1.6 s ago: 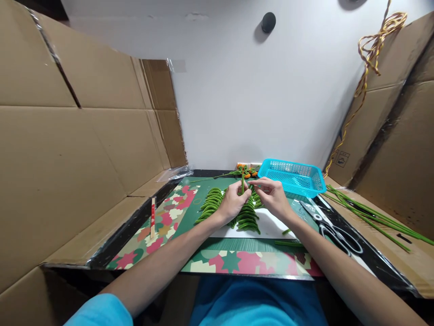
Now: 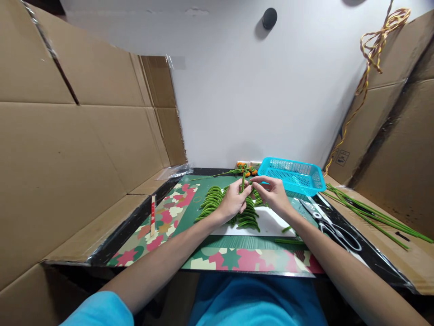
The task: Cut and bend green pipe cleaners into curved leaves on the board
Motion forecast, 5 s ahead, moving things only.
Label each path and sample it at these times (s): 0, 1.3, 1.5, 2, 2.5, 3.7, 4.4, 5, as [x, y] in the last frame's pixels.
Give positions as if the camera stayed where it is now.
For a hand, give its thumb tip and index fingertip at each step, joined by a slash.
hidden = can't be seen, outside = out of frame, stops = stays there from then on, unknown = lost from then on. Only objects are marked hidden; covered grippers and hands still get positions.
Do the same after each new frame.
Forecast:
left hand: [257, 185]/[251, 188] [260, 192]/[253, 194] [263, 193]/[255, 195] [258, 185]/[251, 188] [257, 188]/[251, 194] [259, 188]/[252, 192] [260, 194]/[251, 195] [257, 184]/[250, 192]
right hand: [252, 184]/[249, 184] [260, 183]/[249, 174] [263, 183]/[249, 182] [257, 184]/[252, 177] [257, 187]/[258, 194] [255, 182]/[256, 189] [250, 185]/[252, 191] [257, 182]/[251, 185]

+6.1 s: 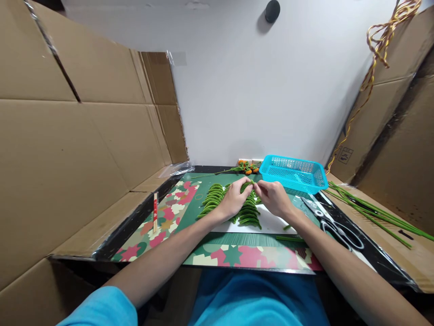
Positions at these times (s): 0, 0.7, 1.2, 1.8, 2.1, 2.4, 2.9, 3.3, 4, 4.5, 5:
bunch of short green pipe cleaners: [248, 184] [249, 186] [248, 180] [253, 189] [250, 191] [251, 193] [250, 190] [246, 190] [250, 187] stops
right hand: [254, 184]/[261, 197] [253, 178]/[258, 197] [253, 184]/[251, 183] [254, 191]/[253, 190] [254, 189]/[257, 196] [254, 189]/[257, 197] [252, 182]/[258, 195] [251, 182]/[263, 196] [253, 179]/[263, 194] [254, 181]/[261, 195] [255, 181]/[265, 195]

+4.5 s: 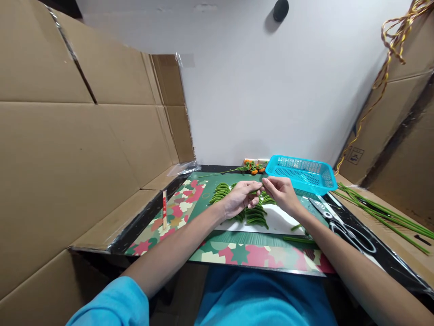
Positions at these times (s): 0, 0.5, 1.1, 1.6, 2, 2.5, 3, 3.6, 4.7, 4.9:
bunch of short green pipe cleaners: [259, 188] [257, 189] [259, 187] [258, 185] [259, 187] [261, 184] [261, 187] [255, 182] [266, 182] [265, 183]
left hand: [265, 183]/[261, 192] [266, 191]/[260, 194] [266, 185]/[258, 190] [263, 183]/[260, 188] [268, 180]/[261, 189] [265, 189]/[258, 191] [267, 181]/[259, 189] [262, 183]/[259, 187] [271, 188]/[263, 195] [271, 190]/[260, 197]
right hand: [261, 180]/[268, 194] [262, 180]/[272, 194] [262, 177]/[270, 192] [260, 178]/[271, 191] [261, 178]/[269, 191] [261, 175]/[269, 191] [261, 180]/[267, 191] [263, 175]/[269, 188] [265, 172]/[260, 180] [262, 173]/[258, 179]

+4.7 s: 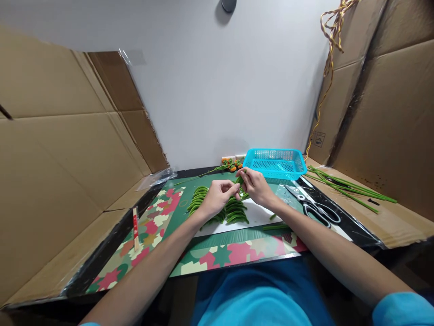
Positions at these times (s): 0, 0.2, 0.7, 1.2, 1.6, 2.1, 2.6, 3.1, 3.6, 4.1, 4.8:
left hand: [245, 187]/[239, 195] [245, 188]/[237, 197] [240, 184]/[235, 194] [242, 184]/[237, 194] [241, 184]/[237, 194] [241, 184]/[237, 193] [238, 181]/[235, 192] [239, 182]/[236, 192] [242, 185]/[235, 196] [242, 185]/[235, 195] [238, 187]/[242, 198]
right hand: [237, 172]/[236, 180] [235, 174]/[233, 180] [233, 180]/[234, 183] [238, 173]/[235, 178] [237, 178]/[231, 177] [241, 180]/[231, 173] [239, 181]/[232, 170] [238, 181]/[233, 167] [233, 179]/[242, 195] [236, 181]/[248, 196] [234, 187]/[240, 197]

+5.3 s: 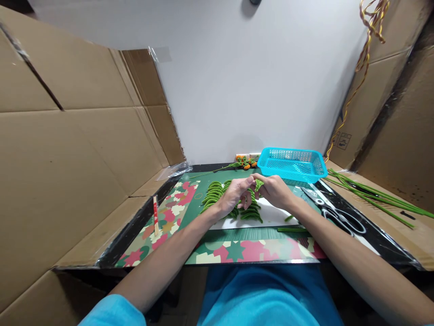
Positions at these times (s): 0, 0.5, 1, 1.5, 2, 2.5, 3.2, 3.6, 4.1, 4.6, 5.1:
bunch of short green pipe cleaners: [258, 186] [259, 187] [262, 193] [266, 193] [265, 194] [265, 193] [265, 193] [266, 193] [269, 193] [270, 183] [263, 178]
left hand: [254, 176]/[258, 191] [264, 193]/[251, 199] [268, 204]/[257, 203] [268, 207]/[262, 198] [268, 207]/[258, 201] [267, 201]/[262, 198] [269, 207]/[261, 201] [268, 207]/[261, 201] [265, 197]/[264, 198] [264, 188]/[265, 189] [262, 187]/[257, 186]
right hand: [259, 186]/[247, 183] [259, 189]/[246, 182] [252, 189]/[251, 189] [256, 190]/[257, 192] [255, 187]/[260, 192] [258, 192]/[260, 193] [256, 189]/[259, 191] [256, 190]/[259, 192] [255, 191]/[261, 193] [256, 176]/[255, 186] [254, 176]/[252, 176]

